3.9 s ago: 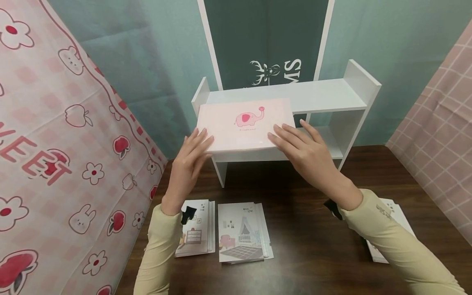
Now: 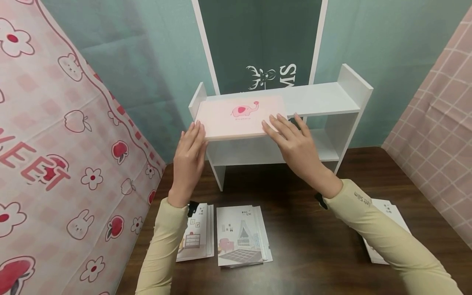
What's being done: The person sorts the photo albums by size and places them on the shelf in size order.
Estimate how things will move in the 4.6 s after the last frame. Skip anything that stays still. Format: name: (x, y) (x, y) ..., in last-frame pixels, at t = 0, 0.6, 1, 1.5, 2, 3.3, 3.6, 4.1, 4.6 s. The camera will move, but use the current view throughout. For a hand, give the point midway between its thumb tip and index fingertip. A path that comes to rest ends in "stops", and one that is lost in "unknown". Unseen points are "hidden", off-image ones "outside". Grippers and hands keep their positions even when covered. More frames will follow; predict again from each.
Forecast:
pink elephant photo albums: (240, 117) (241, 116) (241, 115) (241, 113) (241, 112) hidden (240, 109) (240, 108) hidden

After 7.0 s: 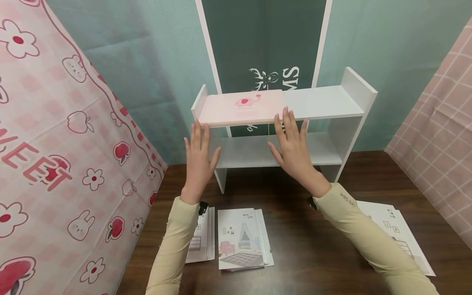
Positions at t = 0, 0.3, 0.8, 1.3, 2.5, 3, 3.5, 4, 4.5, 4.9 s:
right hand: (277, 130) (278, 135) (277, 143) (275, 149) (272, 158) (270, 162) unknown

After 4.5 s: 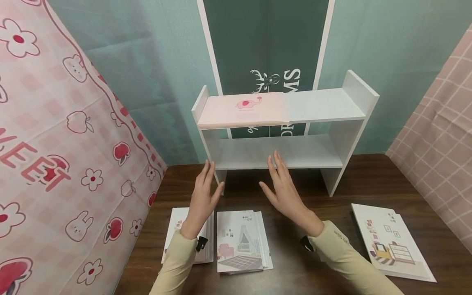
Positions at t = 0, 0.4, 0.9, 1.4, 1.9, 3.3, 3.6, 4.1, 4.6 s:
left hand: (222, 175) (222, 178) (222, 180) (221, 182) (221, 183) (224, 194) (224, 196) (223, 199) (223, 205)
right hand: (270, 173) (271, 175) (271, 175) (271, 177) (273, 178) (269, 187) (269, 189) (270, 192) (270, 195)

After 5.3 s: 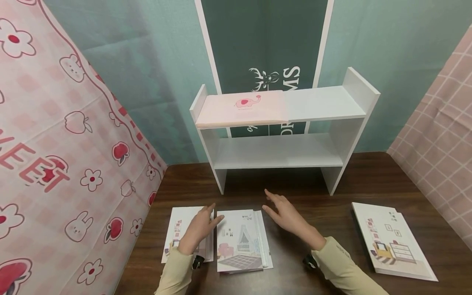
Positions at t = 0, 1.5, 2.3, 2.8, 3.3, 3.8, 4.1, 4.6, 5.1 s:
left hand: (222, 212) (224, 224) (226, 227) (226, 227) (227, 227) stops
right hand: (269, 200) (267, 216) (268, 222) (266, 226) stops

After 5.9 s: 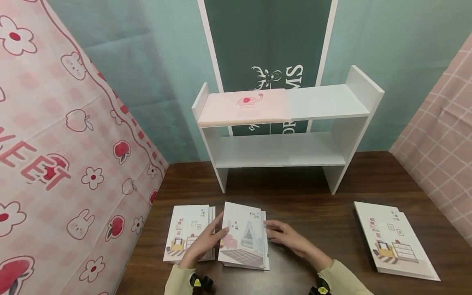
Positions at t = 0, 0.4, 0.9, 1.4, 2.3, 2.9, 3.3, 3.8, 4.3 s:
white albums with pink armchair cover: (243, 235) (241, 233) (242, 233) (244, 232) (246, 232) (246, 228) (246, 225) (245, 221) (245, 218)

